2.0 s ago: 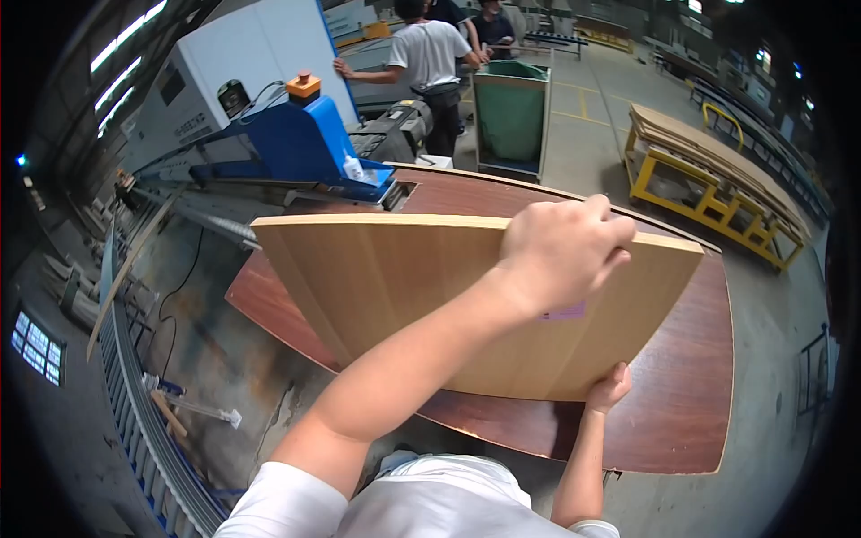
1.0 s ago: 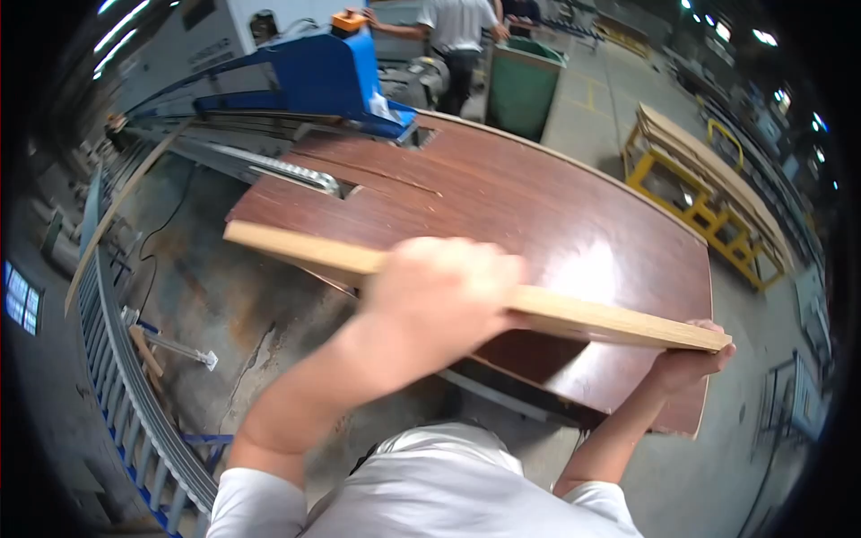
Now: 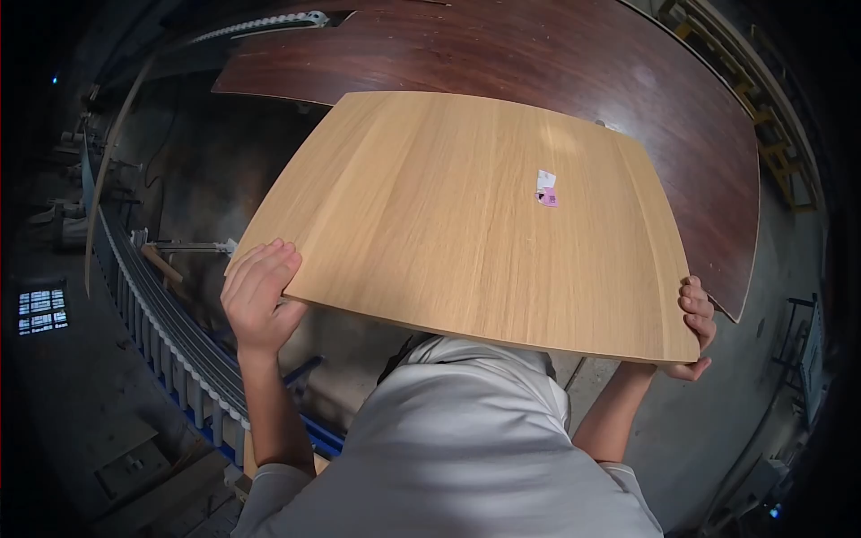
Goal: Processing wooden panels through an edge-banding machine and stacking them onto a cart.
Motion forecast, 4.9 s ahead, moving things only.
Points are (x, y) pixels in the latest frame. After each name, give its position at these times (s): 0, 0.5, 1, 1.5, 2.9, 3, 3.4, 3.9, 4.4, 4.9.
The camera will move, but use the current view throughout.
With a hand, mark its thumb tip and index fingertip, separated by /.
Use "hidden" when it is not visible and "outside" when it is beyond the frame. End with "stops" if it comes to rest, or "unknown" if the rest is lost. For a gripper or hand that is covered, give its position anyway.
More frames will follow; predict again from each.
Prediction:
wide rectangular wooden panel: (478, 215) (428, 184) outside outside outside outside outside (320, 498) (303, 478) (294, 469)
left hand: (300, 280)/(297, 262) (260, 253)/(225, 231) (215, 37)/(240, 23) outside outside outside outside (383, 525)/(391, 521) (355, 503)/(364, 502) (366, 484)/(363, 486)
right hand: (700, 362)/(688, 318) (728, 343)/(721, 295) (799, 119)/(755, 84) (693, 62)/(673, 56) (270, 466)/(270, 448) (283, 492)/(281, 473) (301, 519)/(300, 504) (265, 465)/(262, 456) (251, 443)/(247, 436) (329, 456)/(327, 453)

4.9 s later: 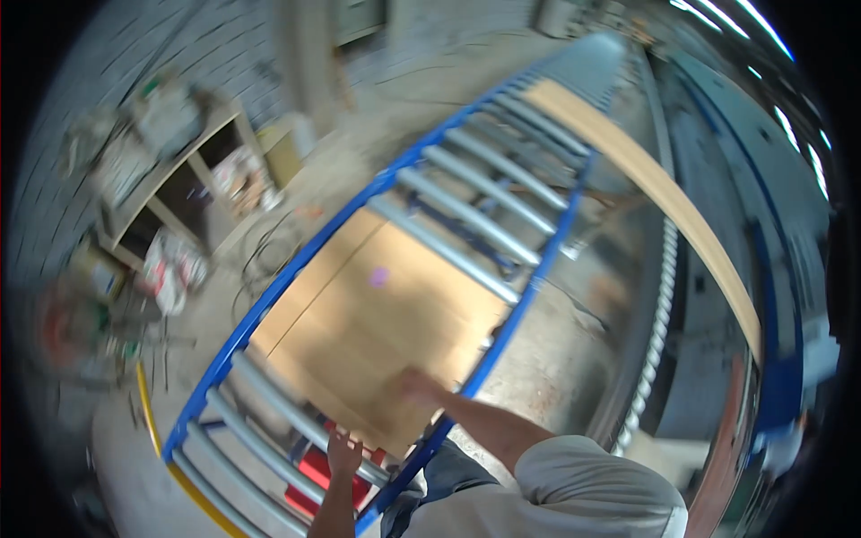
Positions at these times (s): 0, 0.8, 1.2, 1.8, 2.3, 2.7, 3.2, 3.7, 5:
long narrow wooden panel: (666, 191) (666, 191) (666, 191) (666, 191) (666, 191) (714, 339) (709, 381) (701, 431) (693, 503)
left hand: (366, 440)/(353, 427) (380, 489)/(382, 487) (473, 472)/(465, 471) (629, 445)/(620, 441) (705, 354)/(687, 353) (702, 330)/(697, 328) (693, 361)/(688, 357) (671, 394)/(666, 389) (679, 465)/(656, 456)
right hand: (407, 391)/(405, 383) (531, 523)/(526, 523) outside (600, 526)/(593, 525) (622, 514)/(615, 513) (623, 510)/(618, 508) (660, 482)/(653, 478) (692, 480)/(689, 474) outside

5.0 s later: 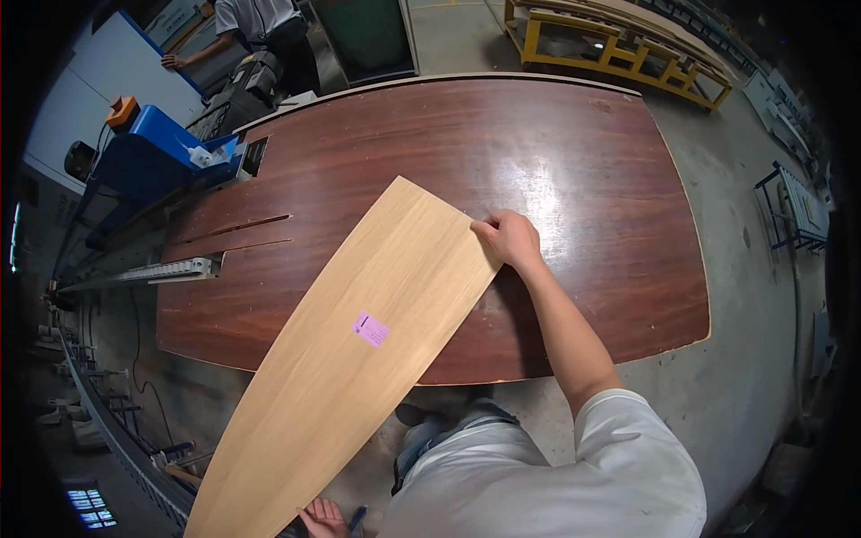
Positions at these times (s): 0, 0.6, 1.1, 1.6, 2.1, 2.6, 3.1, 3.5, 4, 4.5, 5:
long narrow wooden panel: (309, 397) (320, 383) (293, 404) (266, 481) (305, 452) (307, 469) (286, 528) outside outside outside outside
left hand: (293, 508)/(308, 498) (308, 481)/(323, 465) (315, 469)/(314, 447) (312, 463)/(312, 444) (321, 479)/(320, 461) (328, 490)/(326, 472) (355, 493)/(357, 475) (303, 532)/(303, 513) outside/(275, 529) outside/(257, 532) outside/(252, 536)
right hand: (477, 226)/(490, 221) (487, 207)/(493, 215) (475, 199)/(484, 203) (485, 214)/(487, 212) (502, 242)/(507, 237) (516, 253)/(523, 247) (470, 480)/(475, 472) (301, 472)/(292, 449) (256, 448)/(246, 418) (235, 467)/(258, 452) (215, 536)/(238, 525)

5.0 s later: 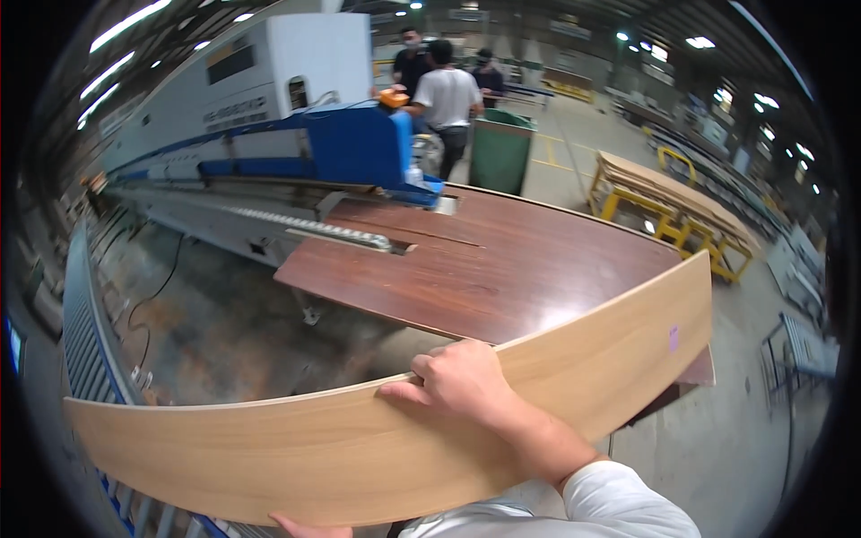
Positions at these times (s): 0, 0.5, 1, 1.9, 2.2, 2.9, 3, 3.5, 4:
long narrow wooden panel: (383, 455) (699, 474) (757, 442) (796, 343) (783, 311) (766, 253) (764, 248) (747, 221) (723, 201)
left hand: (272, 511)/(288, 486) (519, 510)/(555, 494) (702, 377)/(707, 382) (778, 320)/(780, 323) (767, 302)/(769, 306) (752, 251)/(753, 254) (752, 244)/(750, 247) (736, 222)/(734, 224) (718, 205)/(716, 208)
right hand: (392, 392)/(437, 384) (748, 473)/(762, 461) (789, 441)/(793, 444) (813, 371)/(810, 381) (808, 340)/(805, 351) (786, 268)/(788, 274) (782, 258)/(784, 264) (760, 222)/(763, 225) (736, 201)/(738, 204)

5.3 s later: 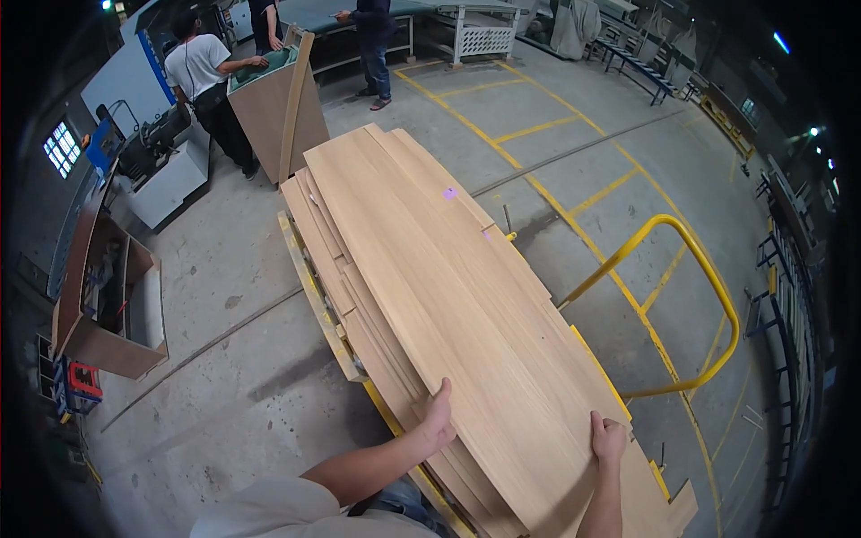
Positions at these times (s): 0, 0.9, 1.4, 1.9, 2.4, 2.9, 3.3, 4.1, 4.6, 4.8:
long narrow wooden panel: (471, 343) (530, 403) (547, 416) (554, 400) (515, 346) (521, 351) (554, 390) (589, 433) (593, 440) (596, 443)
left hand: (448, 380)/(461, 386) (429, 379)/(408, 339) (435, 373)/(418, 331) (447, 364)/(427, 325) (478, 362)/(451, 322) (480, 359)/(466, 326) (464, 344)/(454, 314) (563, 340)/(566, 315) (561, 339)/(566, 316) (564, 340)/(576, 319)
right hand: (595, 414)/(598, 429) (518, 463)/(547, 444) (514, 466)/(548, 443) (523, 453)/(556, 432) (535, 452)/(570, 430) (534, 454)/(570, 433) (536, 447)/(567, 434) (539, 484)/(566, 485) stops

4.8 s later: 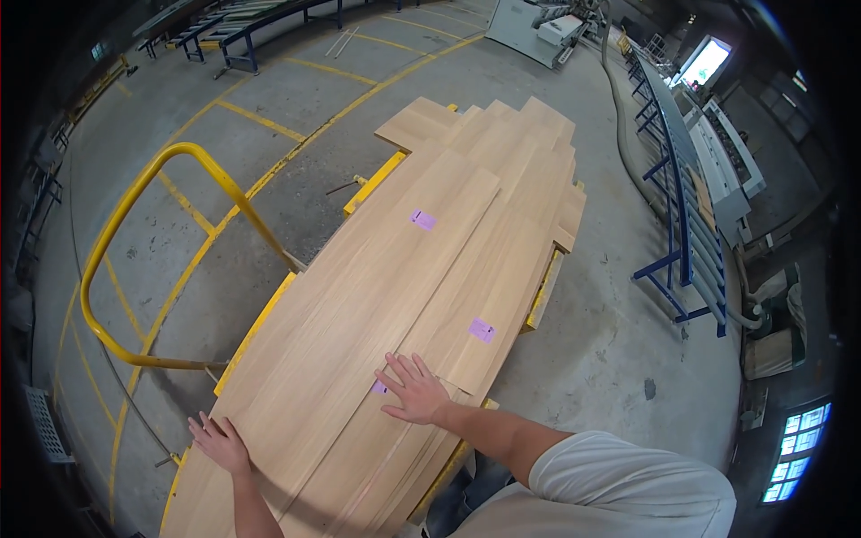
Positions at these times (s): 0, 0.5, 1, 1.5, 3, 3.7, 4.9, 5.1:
long narrow wooden panel: (316, 350) (322, 345) (336, 345) stops
left hand: (225, 421)/(201, 414) (321, 439)/(288, 427) (445, 496)/(434, 493) (509, 398)/(498, 394) (540, 239)/(536, 247) (538, 229)/(532, 234) (652, 343)/(649, 341) (649, 348)/(647, 344)
right hand: (386, 407)/(380, 370) (398, 405)/(390, 370) (543, 375)/(539, 367) (597, 347)/(597, 349) (453, 140)/(459, 144) (450, 136)/(453, 138) (564, 244)/(552, 236) (588, 287)/(578, 283)

